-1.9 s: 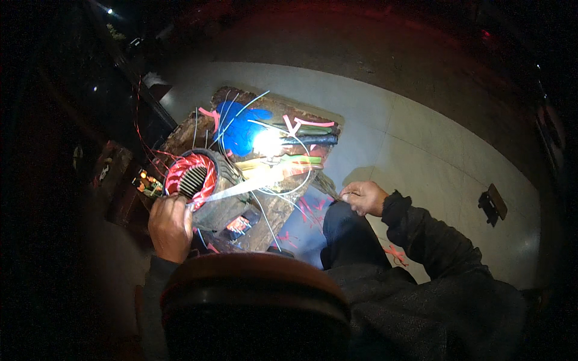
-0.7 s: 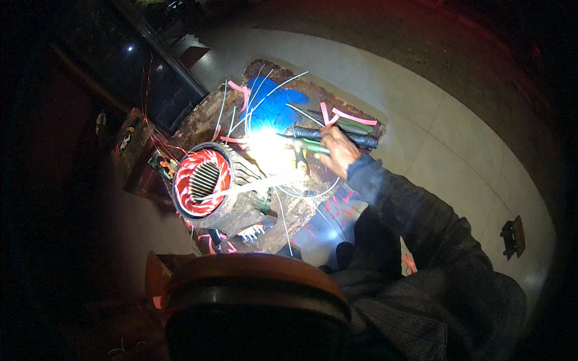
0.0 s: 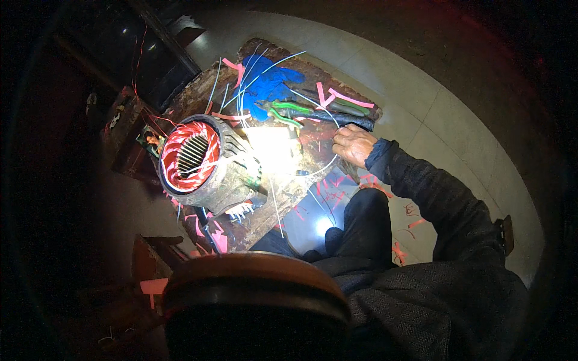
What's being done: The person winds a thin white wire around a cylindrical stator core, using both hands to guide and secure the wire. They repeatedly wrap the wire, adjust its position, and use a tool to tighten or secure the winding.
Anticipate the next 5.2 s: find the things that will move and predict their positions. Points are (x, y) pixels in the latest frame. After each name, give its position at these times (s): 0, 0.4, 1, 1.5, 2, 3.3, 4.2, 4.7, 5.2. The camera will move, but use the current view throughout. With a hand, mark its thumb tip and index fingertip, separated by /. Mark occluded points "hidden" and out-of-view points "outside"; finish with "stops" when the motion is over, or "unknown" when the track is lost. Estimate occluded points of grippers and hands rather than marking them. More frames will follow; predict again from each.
long metal scissors: hidden hidden (229, 212) (229, 212) (229, 212) (236, 218) (265, 249) (243, 255) (240, 249)
cut length of white sleeving: hidden hidden hidden hidden hidden hidden (219, 285) (212, 254) (205, 253)
long white sleeving stock: (334, 159) (287, 201) (262, 207) (248, 245) (249, 240) (275, 214) (251, 212) (256, 208) (272, 197)
left hand: (282, 272)/(282, 266) (298, 220)/(301, 210) (264, 235)/(272, 228) (242, 270)/(237, 264) (233, 271)/(236, 269) (245, 265)/(245, 259) (200, 233)/(211, 231) (213, 233)/(219, 235) (190, 291)/(193, 290)
right hand: (344, 152)/(341, 150) (318, 209)/(316, 200) (307, 243)/(298, 234) (266, 231)/(259, 222) (267, 232)/(252, 221) (260, 240)/(257, 234) (300, 268)/(299, 264) (277, 279)/(282, 265) (277, 271)/(279, 259)

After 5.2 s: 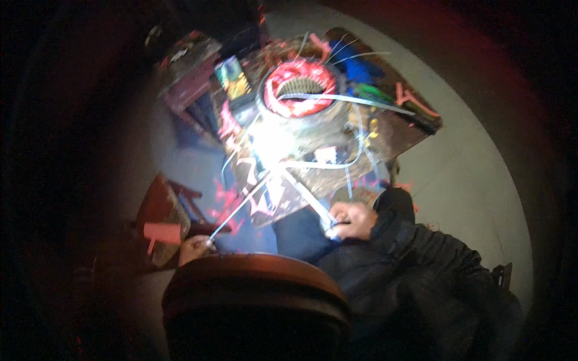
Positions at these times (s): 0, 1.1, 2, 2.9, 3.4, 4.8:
long metal scissors: (307, 199) (305, 212) (277, 169) (277, 155) (277, 155) hidden
cut length of white sleeving: (239, 207) (263, 189) (252, 199) (319, 155) (334, 147) (447, 155)
white-sleeved stator lead: (348, 98) (348, 98) (348, 98) (348, 98) (348, 98) (369, 116)
left hand: (209, 242)/(211, 243) (280, 188)/(285, 196) (185, 163)/(198, 161) (227, 165)/(233, 172) (253, 158)/(256, 153) (394, 141)/(402, 117)
right hand: (329, 235)/(331, 224) (322, 249)/(333, 232) (289, 202)/(292, 196) (395, 156)/(389, 155) (411, 145)/(405, 149) (414, 158)/(409, 157)

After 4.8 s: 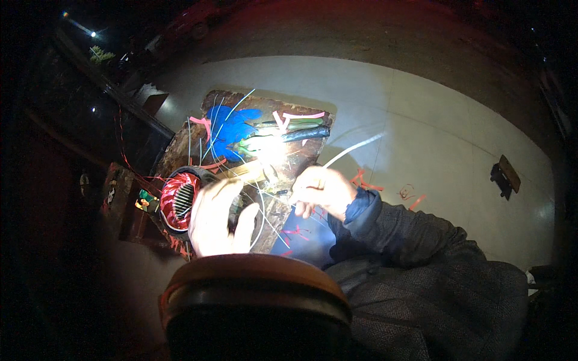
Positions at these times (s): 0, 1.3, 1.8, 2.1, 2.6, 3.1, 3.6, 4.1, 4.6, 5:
cut length of white sleeving: (331, 162) (328, 159) (307, 160) (313, 159) (300, 162) (309, 146) (289, 126) (278, 141) (279, 154) (281, 154)
white-sleeved stator lead: (244, 183) (256, 189) (238, 199) (242, 199) (241, 197) (232, 193) (228, 186) (227, 179) (239, 179) (241, 181)
left hand: (253, 209)/(243, 188) (258, 200)/(255, 184) (227, 211)/(227, 205) (230, 213)/(231, 205) (226, 212)/(225, 206) (215, 209)/(215, 203) (212, 204)/(213, 200) (207, 200)/(207, 193) (222, 191)/(223, 185) (222, 193)/(226, 192)
right hand: (297, 193)/(295, 193) (296, 177)/(286, 177) (267, 183)/(259, 188) (261, 188)/(255, 194) (260, 184)/(251, 189) (247, 180)/(240, 181) (230, 174)/(227, 179) (242, 179)/(224, 159) (260, 173)/(256, 169) (257, 182)/(248, 176)

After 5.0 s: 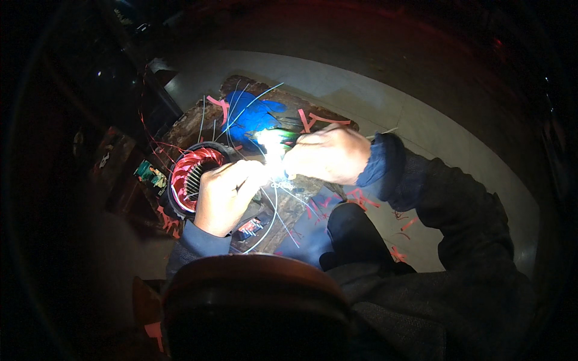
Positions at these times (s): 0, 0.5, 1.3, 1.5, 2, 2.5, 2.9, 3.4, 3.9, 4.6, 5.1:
cut length of white sleeving: (330, 149) (314, 146) (315, 149) (317, 148) (309, 151) (313, 154) (324, 143) (325, 142) (326, 144) (323, 135) (320, 138)
white-sleeved stator lead: (264, 170) (244, 174) (258, 171) (258, 170) (257, 169) (256, 167) (256, 167) (255, 168) (254, 167) (250, 162) (251, 164)
left hand: (257, 177)/(260, 176) (235, 181)/(239, 176) (252, 178)/(254, 178) (253, 179)/(255, 178) (252, 178)/(254, 178) (251, 175)/(255, 168) (252, 174)/(255, 170) (252, 177)/(254, 171) (250, 177)/(252, 173) (249, 173)/(248, 169) (249, 177)/(247, 172)
right hand: (298, 172)/(288, 164) (282, 170)/(274, 163) (284, 174)/(276, 168) (287, 171)/(287, 161) (279, 169)/(274, 164) (280, 170)/(286, 173) (281, 167)/(285, 157) (276, 165)/(280, 156) (275, 170)/(277, 162) (269, 166)/(272, 155) (268, 166)/(270, 155)

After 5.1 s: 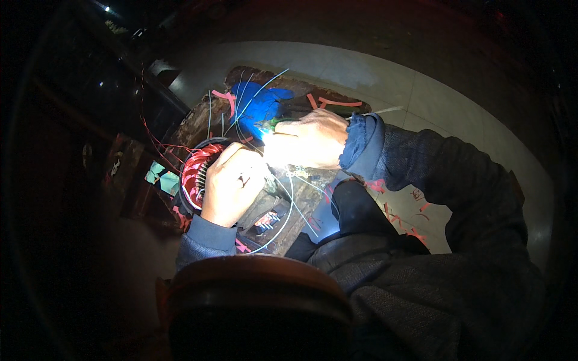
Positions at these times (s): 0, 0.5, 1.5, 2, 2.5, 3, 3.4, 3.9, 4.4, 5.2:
cut length of white sleeving: (331, 124) (328, 122) (310, 136) (314, 130) (332, 109) (313, 132) (313, 131) (323, 117) (311, 131) (330, 115)
left hand: (261, 170)/(258, 166) (256, 166)/(254, 161) (249, 169)/(250, 162) (248, 169)/(248, 162) (249, 169)/(249, 162) (250, 168)/(250, 162) (249, 168)/(247, 163) (245, 167)/(243, 162) (246, 166)/(244, 162) (249, 164)/(246, 163)
right hand: (279, 157)/(281, 145) (275, 158)/(277, 148) (269, 163)/(274, 167) (273, 159)/(274, 150) (282, 157)/(275, 145) (271, 157)/(277, 151) (272, 159)/(276, 156) (281, 150)/(285, 140) (271, 158)/(276, 152) (277, 158)/(276, 147)

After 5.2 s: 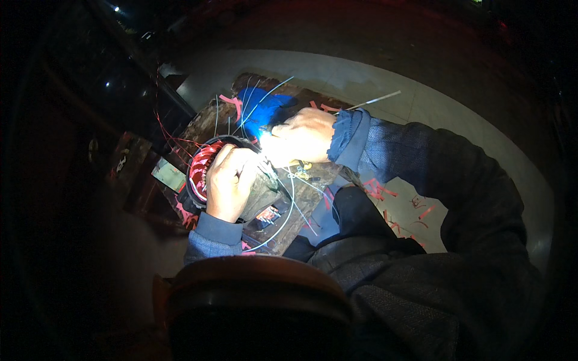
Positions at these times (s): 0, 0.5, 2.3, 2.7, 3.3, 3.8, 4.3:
cut length of white sleeving: (330, 117) (314, 130) (309, 132) (308, 131) (309, 131) (308, 120) (306, 135)
white-sleeved stator lead: (257, 155) (256, 154) (250, 156) (249, 156) (251, 155) (243, 155) (248, 158)
left hand: (254, 159)/(252, 159) (253, 160)/(250, 160) (246, 161)/(243, 161) (248, 162)/(245, 163) (249, 162)/(247, 163) (241, 164)/(242, 161) (244, 164)/(241, 161)
right hand: (280, 156)/(279, 145) (275, 154)/(278, 148) (269, 157)/(275, 155) (271, 152)/(275, 156) (277, 156)/(281, 153) (278, 144)/(279, 135) (272, 154)/(278, 151)

